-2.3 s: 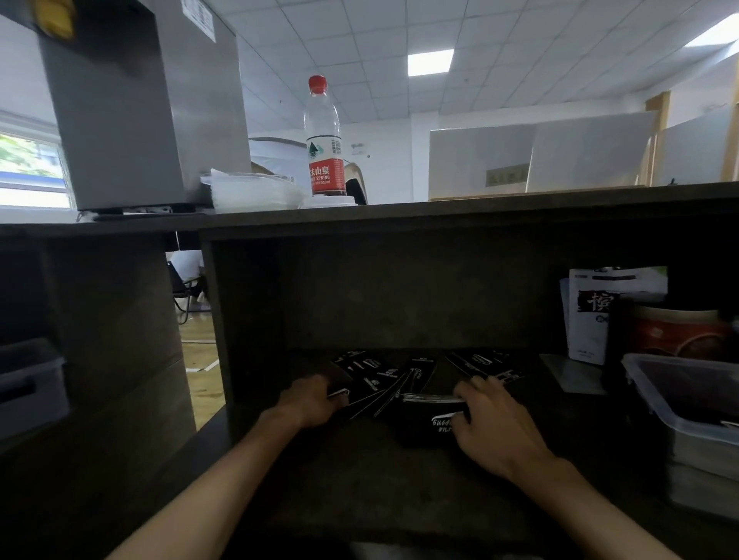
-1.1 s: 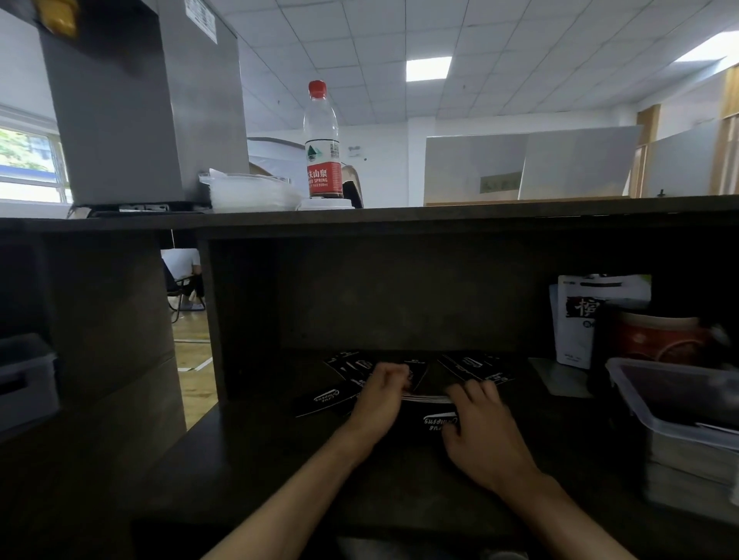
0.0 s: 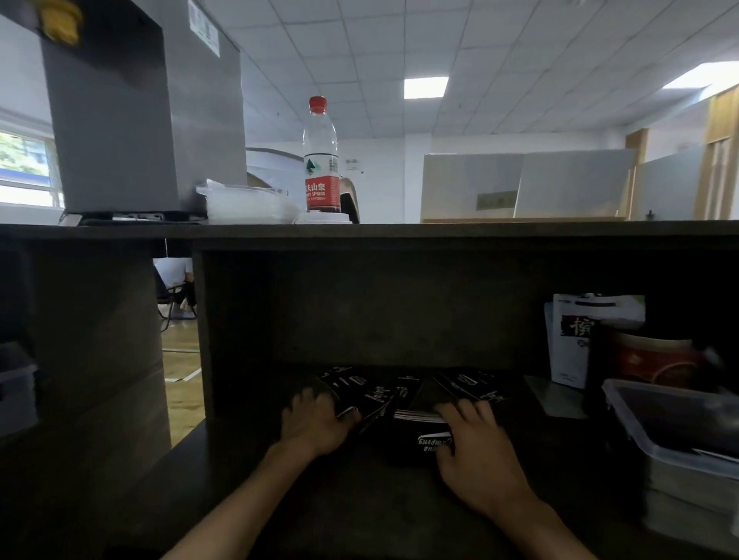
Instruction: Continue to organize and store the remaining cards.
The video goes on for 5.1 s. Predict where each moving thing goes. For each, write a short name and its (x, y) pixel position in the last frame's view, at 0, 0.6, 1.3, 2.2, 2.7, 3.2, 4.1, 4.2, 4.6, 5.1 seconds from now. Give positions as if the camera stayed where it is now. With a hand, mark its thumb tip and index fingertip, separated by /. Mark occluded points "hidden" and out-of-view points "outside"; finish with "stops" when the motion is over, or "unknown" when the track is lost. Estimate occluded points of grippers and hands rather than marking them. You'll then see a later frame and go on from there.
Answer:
black card with white logo: hidden hidden (340, 410) (401, 415) hidden hidden hidden hidden hidden hidden
black card with white logo: hidden hidden hidden hidden (354, 414) (412, 411) hidden hidden hidden hidden
black card with white logo: hidden hidden hidden hidden hidden hidden (362, 394) (381, 420) hidden hidden
left hand: (354, 411)/(334, 402) (337, 416)/(323, 391) (399, 390)/(417, 392) (370, 402)/(391, 403) (349, 417)/(330, 408) (391, 402)/(410, 408) (335, 393)/(341, 388) (360, 404)/(374, 402) (379, 405)/(356, 405) (360, 380)/(370, 379)
right hand: (437, 438)/(431, 399) (440, 437)/(437, 401) (440, 438)/(438, 394) (441, 440)/(443, 380) (439, 440)/(432, 394) (438, 443)/(435, 385) (439, 441)/(436, 396) (440, 441)/(445, 381) (442, 445)/(433, 395) (437, 442)/(436, 386)

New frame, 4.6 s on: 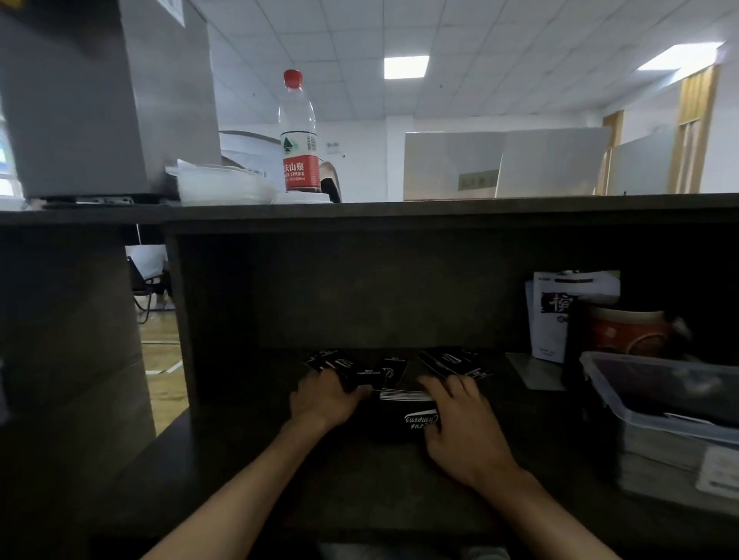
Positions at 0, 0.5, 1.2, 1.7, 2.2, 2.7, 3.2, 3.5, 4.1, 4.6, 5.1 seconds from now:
black card with white logo: hidden hidden (354, 392) (399, 388) hidden hidden hidden hidden hidden hidden hidden
black card with white logo: hidden hidden hidden hidden (366, 370) (369, 367) (392, 383) hidden hidden hidden hidden
left hand: (365, 386)/(342, 387) (346, 362)/(355, 361) (353, 390)/(322, 385) (375, 383)/(388, 387) (386, 373)/(360, 378) (353, 374)/(352, 372) (377, 363)/(382, 389) (370, 389)/(354, 376) (375, 376)/(390, 380) (362, 377)/(364, 368) (404, 379)/(415, 379)
right hand: (427, 421)/(418, 374) (423, 419)/(421, 365) (423, 416)/(419, 377) (424, 418)/(425, 356) (423, 418)/(418, 377) (426, 417)/(420, 378) (425, 416)/(414, 373) (426, 416)/(415, 373) (429, 415)/(416, 372) (426, 415)/(418, 370) (428, 416)/(426, 370)

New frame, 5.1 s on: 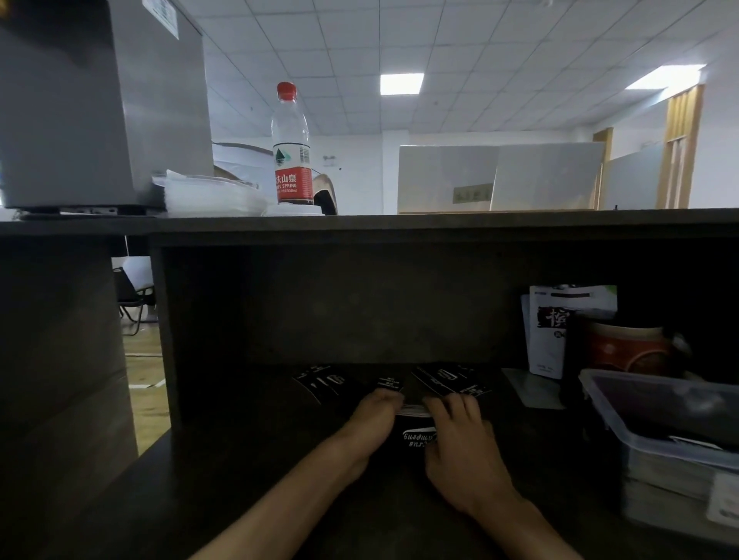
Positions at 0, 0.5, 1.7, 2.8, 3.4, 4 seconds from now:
stack of black cards: (413, 434) (412, 433) (412, 432) (398, 425) stops
black card with white logo: hidden hidden hidden (336, 382) (378, 394) hidden
left hand: (398, 397)/(409, 397) (358, 394)/(351, 382) (362, 386)/(380, 385) (363, 390)/(356, 384) (346, 390)/(357, 386) (349, 392)/(334, 393)
right hand: (423, 437)/(420, 389) (424, 436)/(421, 392) (422, 439)/(438, 363) (406, 427)/(404, 387) (405, 429)/(405, 376) (405, 433)/(402, 385)

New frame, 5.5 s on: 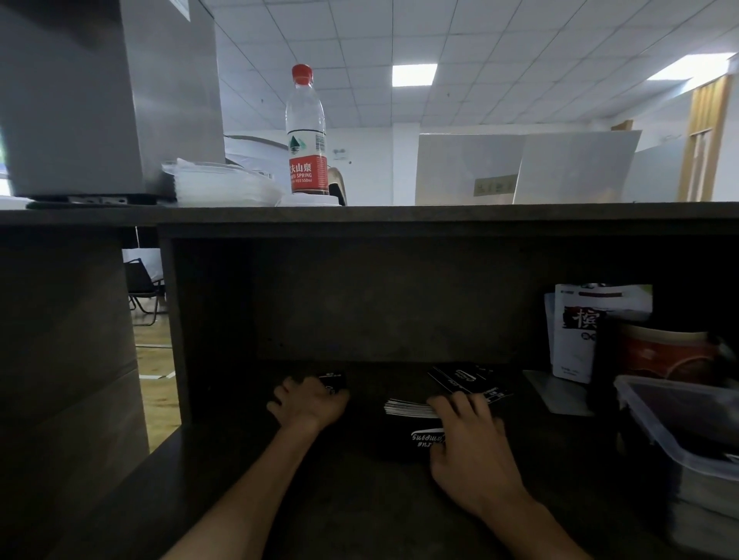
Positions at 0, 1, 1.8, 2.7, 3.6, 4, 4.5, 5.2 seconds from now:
stack of black cards: (419, 432) (475, 426) (487, 436) stops
black card with white logo: hidden hidden (463, 381) (473, 400) hidden hidden hidden hidden
black card with white logo: hidden hidden hidden hidden (458, 392) (474, 395) hidden hidden
left hand: (345, 396)/(312, 390) (432, 371)/(441, 379) (465, 396)/(449, 370) (449, 393)/(469, 397) (436, 384)/(430, 362) (452, 377)/(464, 384) (431, 401)/(422, 394) (435, 405)/(452, 407)
right hand: (427, 437)/(422, 389) (486, 432)/(483, 387) (504, 446)/(489, 394) (502, 447)/(493, 392) (504, 448)/(492, 393) (502, 447)/(493, 384) (501, 447)/(485, 392) (502, 447)/(497, 378)

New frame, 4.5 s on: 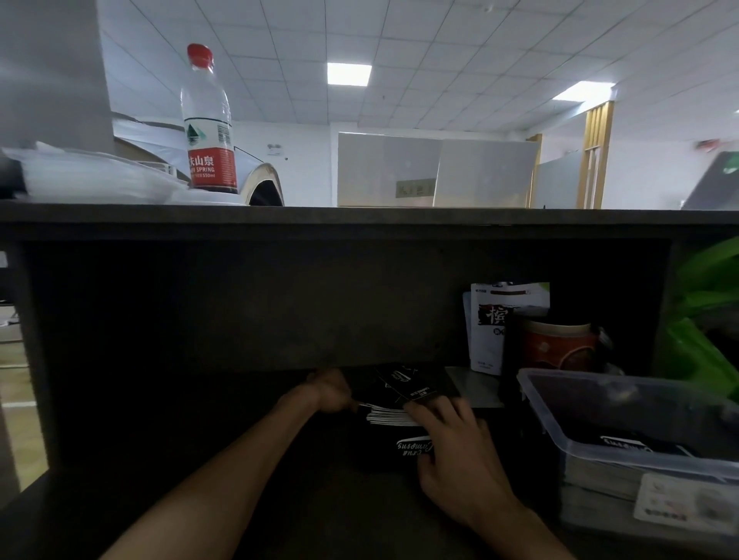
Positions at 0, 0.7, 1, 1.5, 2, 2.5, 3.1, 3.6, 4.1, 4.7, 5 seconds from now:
black card with white logo: hidden hidden hidden hidden hidden (398, 384) (395, 389) (388, 402) hidden hidden hidden
left hand: (355, 407)/(347, 400) (354, 413)/(372, 413) (392, 379)/(395, 363) (395, 393)/(375, 371) (371, 385)/(382, 386) (388, 388)/(359, 369) (381, 386)/(357, 370) (352, 415)/(370, 421) (376, 397)/(369, 382) (398, 395)/(408, 401) (398, 385)/(404, 386)
right hand: (417, 449)/(402, 395) (418, 449)/(414, 380) (417, 449)/(406, 393) (416, 451)/(405, 396) (418, 449)/(416, 377) (418, 448)/(406, 388) (419, 448)/(408, 389) (417, 448)/(411, 383) (417, 448)/(407, 389) (416, 450)/(410, 389) (415, 454)/(413, 394)

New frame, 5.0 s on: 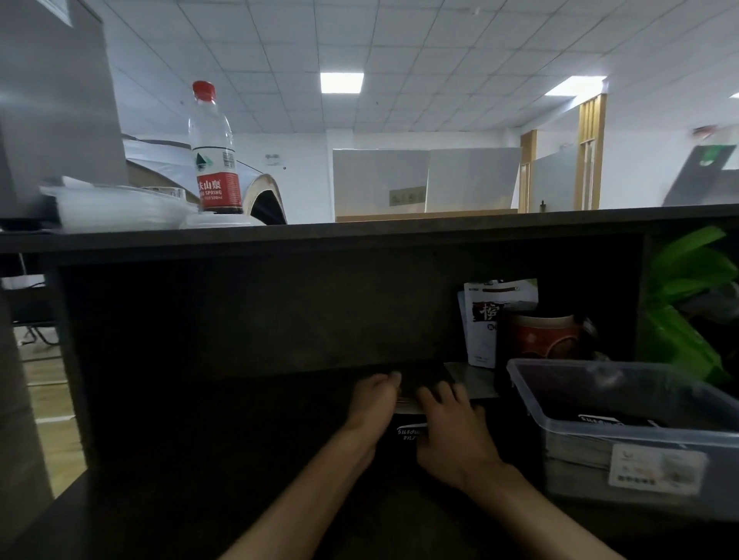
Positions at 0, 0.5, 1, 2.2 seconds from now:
stack of black cards: (410, 430) (408, 428) (559, 343) (566, 388)
left hand: (398, 379)/(403, 380) (381, 379)/(397, 384) (516, 409)/(492, 362) (563, 460)/(537, 383)
right hand: (415, 441)/(412, 387) (410, 441)/(411, 392) (582, 342)/(581, 329) (566, 384)/(559, 381)

